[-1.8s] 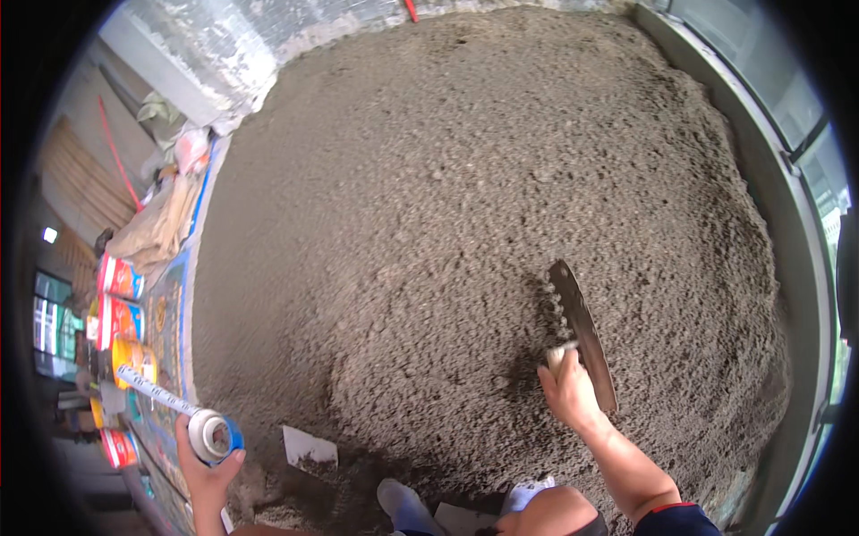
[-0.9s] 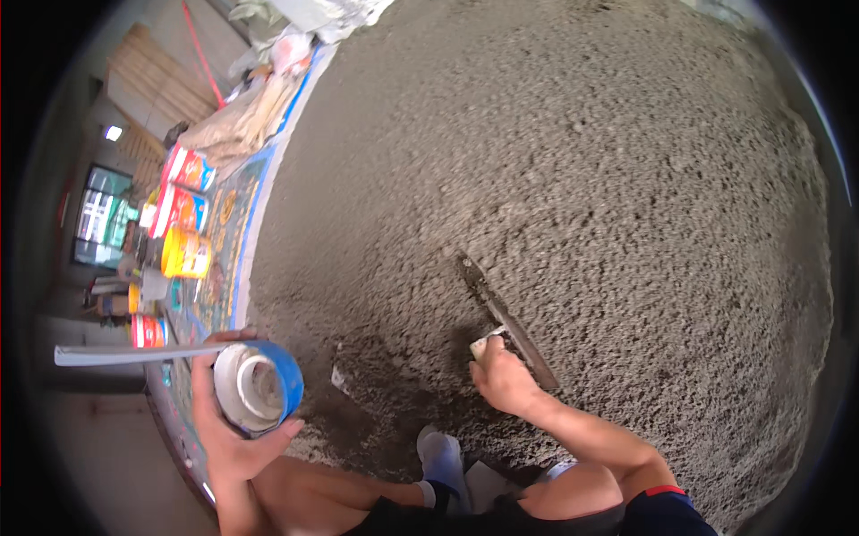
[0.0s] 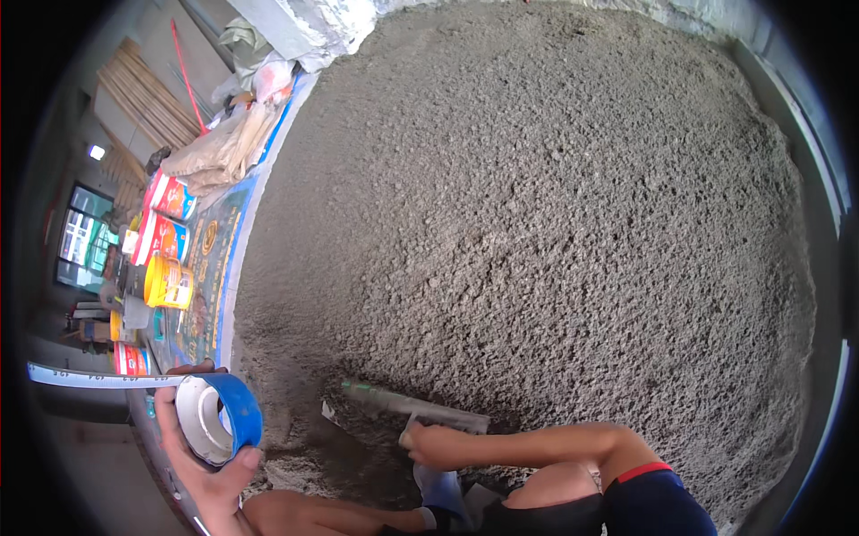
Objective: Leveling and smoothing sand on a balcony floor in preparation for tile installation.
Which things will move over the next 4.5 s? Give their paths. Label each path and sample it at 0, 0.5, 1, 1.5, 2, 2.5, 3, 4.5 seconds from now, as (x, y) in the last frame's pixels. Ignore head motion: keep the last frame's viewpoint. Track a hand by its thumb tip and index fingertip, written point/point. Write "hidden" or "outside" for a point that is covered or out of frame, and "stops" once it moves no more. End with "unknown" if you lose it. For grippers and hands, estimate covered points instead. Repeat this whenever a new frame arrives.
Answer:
notched steel trowel: (415, 410) (534, 263) (613, 231) (377, 312) (395, 364) (475, 332) (591, 328) (627, 332)
blue and white pipe gauge with measuring tape strip: (217, 418) (213, 387) (184, 384) (164, 414) (150, 437) (111, 486) (152, 477) (266, 212)
left hand: (254, 454)/(180, 367) (226, 415)/(180, 348) (180, 405)/(160, 349) (166, 437)/(140, 381) (147, 474)/(119, 397) unknown
right hand: (414, 442)/(415, 433) (513, 291)/(521, 285) (638, 209)/(628, 233) (382, 284)/(393, 314) (395, 343)/(421, 373) (491, 339)/(516, 360) (611, 337)/(615, 360) (612, 360)/(611, 379)

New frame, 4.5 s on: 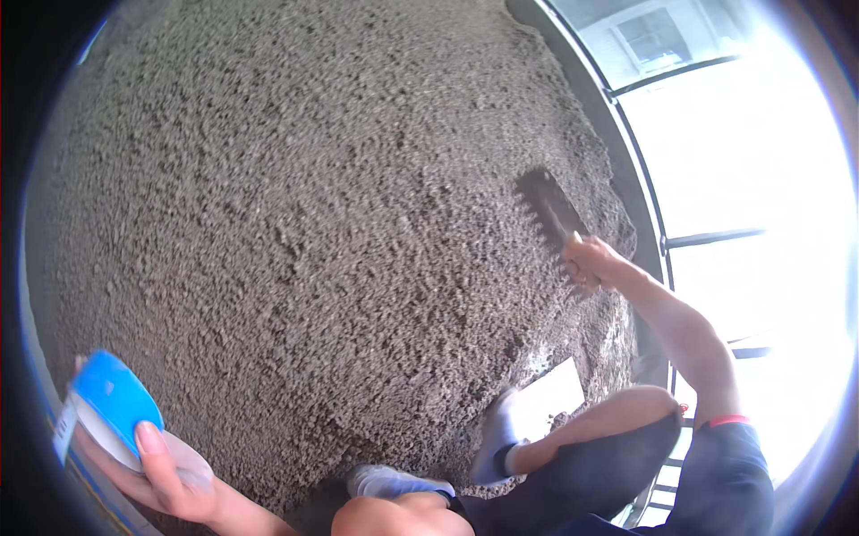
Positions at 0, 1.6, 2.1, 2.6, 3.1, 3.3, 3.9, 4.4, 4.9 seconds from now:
notched steel trowel: (557, 225) (567, 242) (563, 197) (412, 327) (410, 146) (514, 171) (482, 178) (477, 192) (478, 213)
blue and white pipe gauge with measuring tape strip: (115, 409) hidden hidden hidden hidden hidden outside outside outside
left hand: (126, 429)/(74, 382) (604, 397)/(513, 301) (470, 515)/(333, 518) outside outside outside unknown
right hand: (563, 247)/(565, 258) (558, 254)/(555, 259) (541, 199)/(546, 203) (442, 352)/(439, 346) (411, 159)/(404, 168) (506, 136)/(499, 150) (497, 169)/(487, 179) (496, 198)/(493, 215) (491, 218)/(478, 232)

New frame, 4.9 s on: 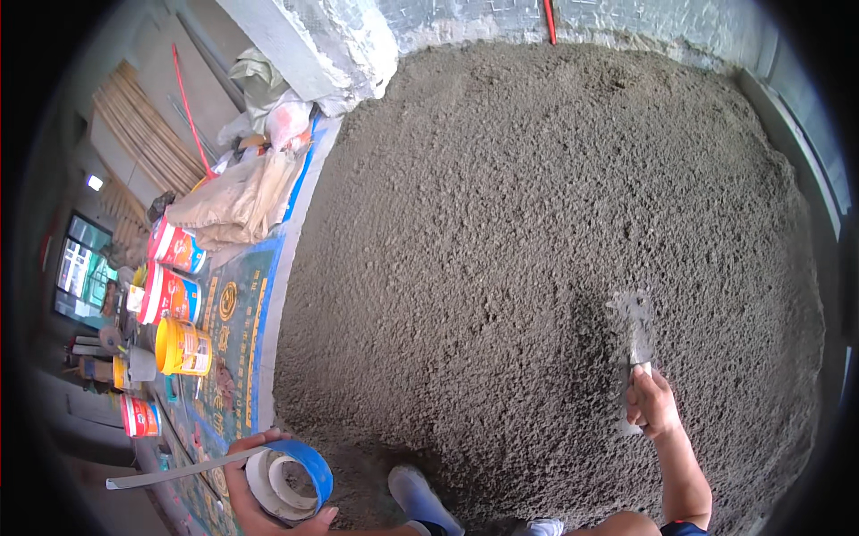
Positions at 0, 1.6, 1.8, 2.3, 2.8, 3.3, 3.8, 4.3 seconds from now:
notched steel trowel: (635, 356) (468, 377) (486, 342) (558, 434) (613, 441) (602, 441) (610, 445) (631, 435)
blue and white pipe gauge with measuring tape strip: (289, 480) (207, 455) (257, 445) (380, 345) (400, 332) (415, 353) (414, 352) (349, 354)
left hand: (334, 508)/(261, 443) (230, 464)/(187, 437) (275, 447)/(245, 435) (389, 361)/(373, 328) (423, 349)/(380, 312) (427, 372)/(403, 328) (426, 370)/(401, 331) (366, 353)/(332, 344)
right hand: (640, 365)/(629, 373) (475, 413)/(490, 400) (502, 379)/(518, 369) (576, 475)/(590, 463) (628, 474)/(632, 459) (605, 480)/(619, 468) (611, 482)/(621, 472) (638, 473)/(639, 467)

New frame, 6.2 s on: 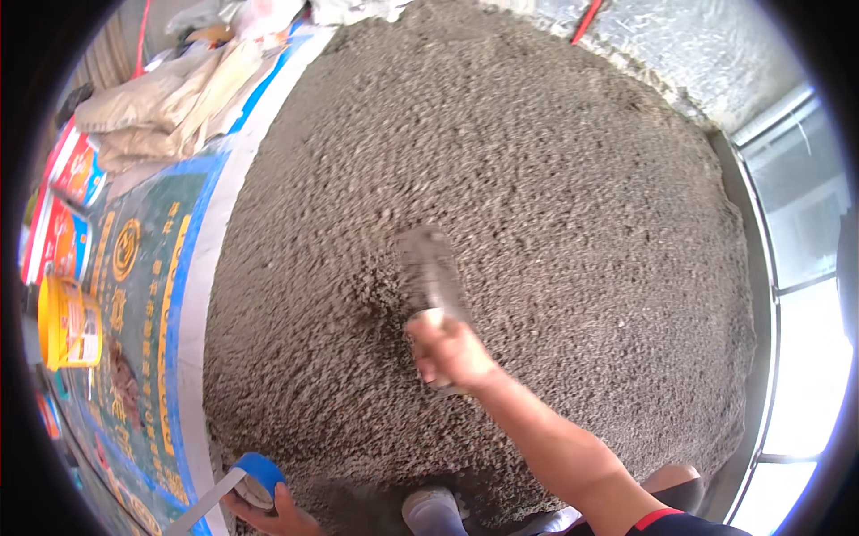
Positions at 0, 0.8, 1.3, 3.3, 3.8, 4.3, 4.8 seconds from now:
notched steel trowel: (432, 297) (441, 342) (644, 326) (590, 444) (661, 362) (658, 373) (653, 387)
blue and white pipe gauge with measuring tape strip: (258, 481) hidden hidden (562, 467) outside outside outside
left hand: (272, 484)/(222, 480) (332, 478)/(274, 475) (322, 466)/(266, 459) (566, 490)/(576, 460) (519, 504)/(481, 469) outside outside
right hand: (410, 331)/(418, 344) (444, 388)/(442, 375) (632, 361)/(626, 361) (579, 483)/(578, 469) (658, 377)/(645, 384) (689, 446)/(685, 444) (674, 408)/(668, 399)

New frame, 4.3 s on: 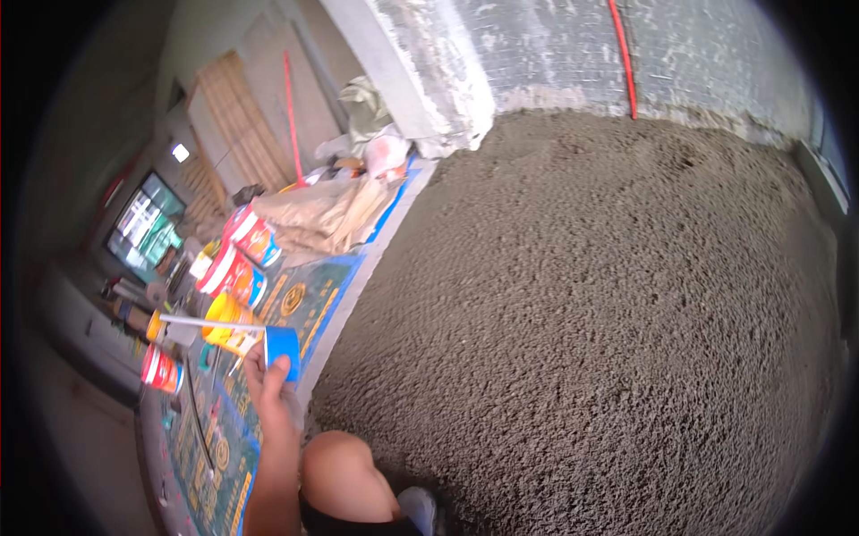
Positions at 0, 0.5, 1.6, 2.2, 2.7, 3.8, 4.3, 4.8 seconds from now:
notched steel trowel: (680, 453) (649, 461) (484, 429) (427, 297) (425, 229) (427, 231) (419, 249) (410, 285)
blue and white pipe gauge with measuring tape strip: (281, 352) (251, 426) (303, 315) (305, 310) stops
left hand: (281, 360)/(266, 340) (260, 425)/(242, 419) (312, 325)/(300, 310) (316, 319)/(299, 312) (318, 320)/(301, 314) (317, 320)/(301, 313) (318, 319)/(302, 311) (323, 317)/(305, 308)

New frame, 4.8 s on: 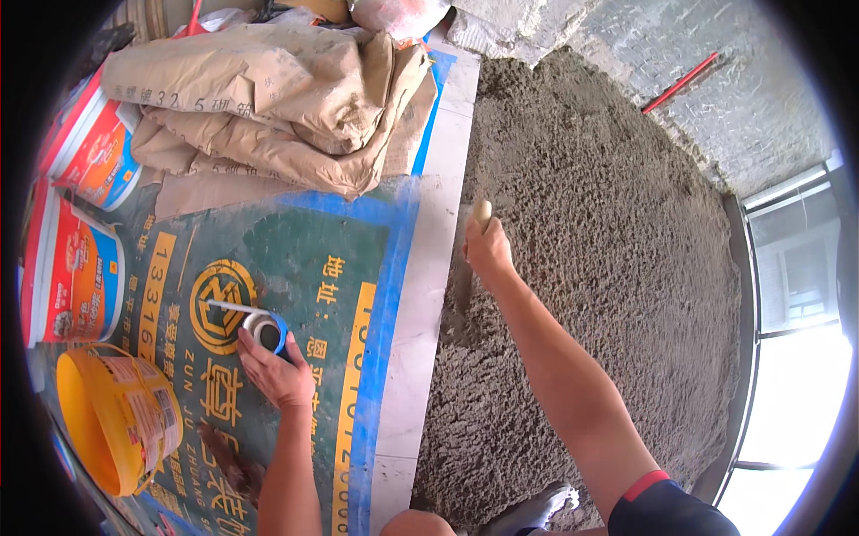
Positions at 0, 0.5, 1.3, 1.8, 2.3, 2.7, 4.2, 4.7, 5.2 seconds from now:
notched steel trowel: (468, 261) (450, 344) (440, 439) (431, 476) (381, 518) (602, 438) hidden hidden hidden
blue and white pipe gauge with measuring tape strip: (266, 334) (264, 337) (262, 336) (264, 331) (255, 333) (262, 354) stops
brown rag: (232, 464) (232, 464) (232, 464) (232, 464) (232, 464) (232, 464) outside (363, 428) (394, 372)
left hand: (286, 337)/(239, 329) (284, 334)/(235, 327) (282, 327)/(232, 321) (279, 322)/(230, 316) (275, 327)/(223, 309) (411, 484)/(386, 447) outside (389, 428)/(367, 395) (382, 320)/(373, 299)
right hand: (468, 219)/(476, 229) (450, 313)/(461, 320) (425, 443)/(443, 436) (413, 493)/(434, 478) outside/(376, 517) (610, 447)/(611, 428) (596, 497)/(594, 495) (597, 498)/(595, 499) (601, 469)/(597, 460)

